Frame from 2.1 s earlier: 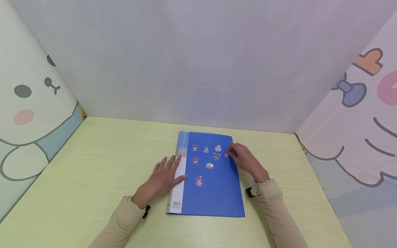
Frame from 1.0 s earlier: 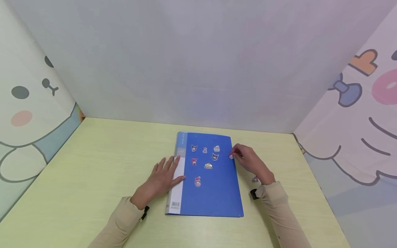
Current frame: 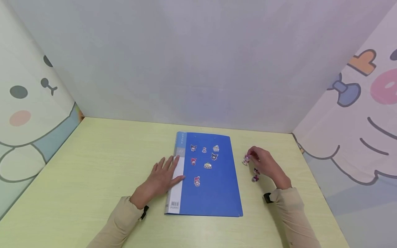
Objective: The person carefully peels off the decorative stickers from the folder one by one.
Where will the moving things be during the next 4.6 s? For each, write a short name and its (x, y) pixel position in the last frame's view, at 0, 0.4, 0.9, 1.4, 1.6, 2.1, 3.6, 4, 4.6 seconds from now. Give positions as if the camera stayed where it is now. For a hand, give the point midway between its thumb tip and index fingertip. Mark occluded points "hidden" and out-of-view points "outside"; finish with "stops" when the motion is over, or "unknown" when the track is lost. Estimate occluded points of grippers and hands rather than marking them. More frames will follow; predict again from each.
small purple and pink cartoon sticker: (247, 158) (253, 160) (258, 161) (258, 162) (258, 162) hidden (257, 162) stops
right hand: (251, 158) (257, 160) (260, 163) (260, 163) (260, 163) (258, 162) (227, 158) (218, 161) (210, 165)

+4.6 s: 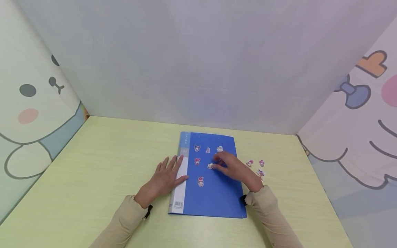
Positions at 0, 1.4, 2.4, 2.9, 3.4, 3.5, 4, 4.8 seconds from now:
white and yellow cartoon sticker: (212, 166) (211, 166) (212, 166) (218, 166) (226, 168) (228, 169) (236, 171) (248, 176)
right hand: (214, 166) (213, 168) (214, 168) (220, 168) (228, 170) (230, 171) (239, 173) (250, 178)

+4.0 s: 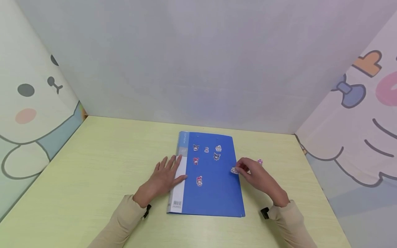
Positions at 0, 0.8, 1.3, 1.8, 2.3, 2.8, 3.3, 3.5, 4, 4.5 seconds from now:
white and yellow cartoon sticker: (234, 170) (246, 175) (249, 177) (250, 177) hidden hidden hidden hidden hidden (250, 177)
right hand: (237, 173) (249, 177) (252, 179) (252, 179) (250, 177) (241, 171) (229, 171) (225, 171) (216, 172) (209, 175)

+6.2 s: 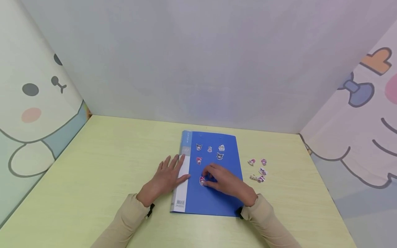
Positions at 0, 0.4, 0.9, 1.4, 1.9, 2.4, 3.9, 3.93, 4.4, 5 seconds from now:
pink hooded bunny sticker: (202, 180) (202, 181) (202, 181) (202, 181) (204, 182) (212, 179) (240, 182) (240, 182) (248, 184) (255, 187)
right hand: (203, 183) (203, 180) (203, 182) (202, 181) (205, 181) (214, 179) (242, 183) (242, 183) (250, 186) (257, 189)

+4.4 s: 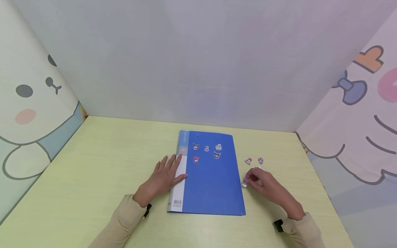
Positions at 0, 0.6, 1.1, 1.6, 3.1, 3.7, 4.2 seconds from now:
pink hooded bunny sticker: (244, 183) (251, 186) (253, 186) (253, 185) (253, 185) (253, 185) hidden
right hand: (247, 184) (254, 187) (255, 187) (254, 186) (232, 162) (224, 158) (220, 158)

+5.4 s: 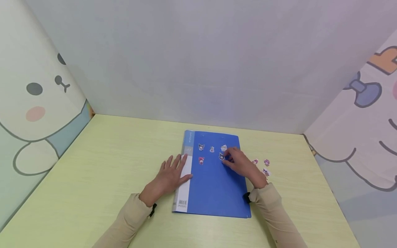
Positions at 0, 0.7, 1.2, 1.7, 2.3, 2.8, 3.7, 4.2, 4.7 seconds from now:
black-eared cartoon sticker: (222, 156) (222, 157) (222, 157) (222, 157) (222, 157) (222, 156) (231, 159) (240, 160) (249, 160)
right hand: (225, 160) (223, 158) (222, 158) (223, 160) (224, 158) (224, 157) (232, 158) (242, 158) (251, 160)

